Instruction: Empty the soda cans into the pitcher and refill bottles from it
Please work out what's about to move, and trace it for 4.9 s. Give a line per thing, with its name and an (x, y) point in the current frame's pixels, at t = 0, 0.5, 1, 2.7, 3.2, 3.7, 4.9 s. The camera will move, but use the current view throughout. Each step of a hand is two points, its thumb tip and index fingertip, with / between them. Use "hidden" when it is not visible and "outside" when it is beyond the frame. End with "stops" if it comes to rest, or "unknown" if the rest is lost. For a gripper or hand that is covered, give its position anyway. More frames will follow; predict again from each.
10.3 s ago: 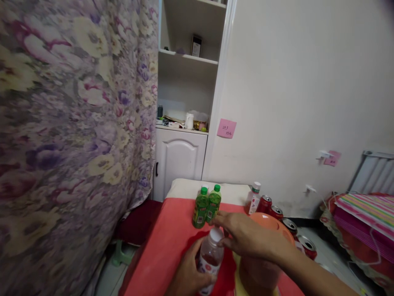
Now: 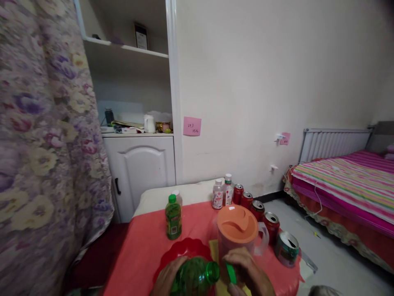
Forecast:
green bottle cap: (231, 273) (251, 273) (264, 274) hidden hidden hidden hidden
clear pitcher with orange lid: (236, 240) (236, 240) (236, 240) hidden (226, 242) (227, 238) (224, 233)

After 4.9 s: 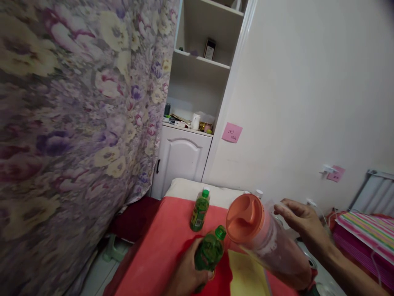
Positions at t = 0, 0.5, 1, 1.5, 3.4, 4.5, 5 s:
clear pitcher with orange lid: (266, 240) (268, 239) (269, 240) (269, 240) (274, 237) stops
right hand: (274, 205)/(278, 219) (273, 202)/(278, 215) (272, 204)/(278, 216) (271, 203)/(278, 215) (275, 200)/(282, 212) stops

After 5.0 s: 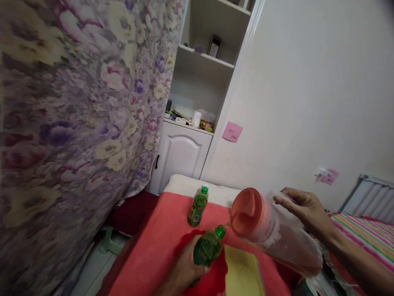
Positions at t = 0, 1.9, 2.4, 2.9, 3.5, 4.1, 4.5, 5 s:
green plastic bottle: (208, 249) (208, 250) (208, 250) (207, 250) (207, 249) (205, 249) (201, 245) (201, 238)
clear pitcher with orange lid: (273, 231) (273, 231) (272, 232) (270, 233) (263, 239) (257, 243) (259, 247) (262, 247)
right hand: (274, 197)/(278, 207) (273, 197)/(277, 208) (273, 197)/(278, 208) (270, 197)/(276, 208) (268, 202)/(273, 213) (272, 210)/(274, 223) (285, 227)/(286, 242) (289, 246)/(287, 261)

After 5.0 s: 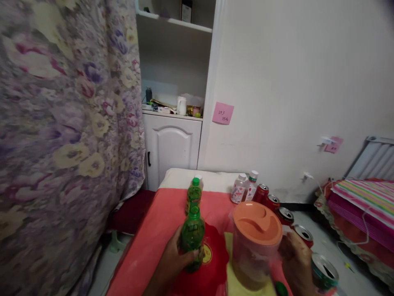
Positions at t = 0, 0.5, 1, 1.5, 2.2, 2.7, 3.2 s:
green plastic bottle: (192, 237) (193, 237) (197, 240) (197, 244) (198, 251) stops
green bottle cap: (281, 289) (281, 289) (281, 284) (260, 268) (222, 238) (215, 231) (211, 231)
clear pitcher with orange lid: (254, 245) (263, 245) stops
left hand: (198, 249)/(194, 230) (202, 248)/(196, 227) (205, 253)/(200, 228) (202, 260)/(199, 233) (202, 275)/(201, 235) (203, 283)/(204, 235) (205, 282)/(206, 239)
right hand: (288, 231)/(287, 245) (294, 245)/(285, 241) (281, 288)/(279, 276) unknown

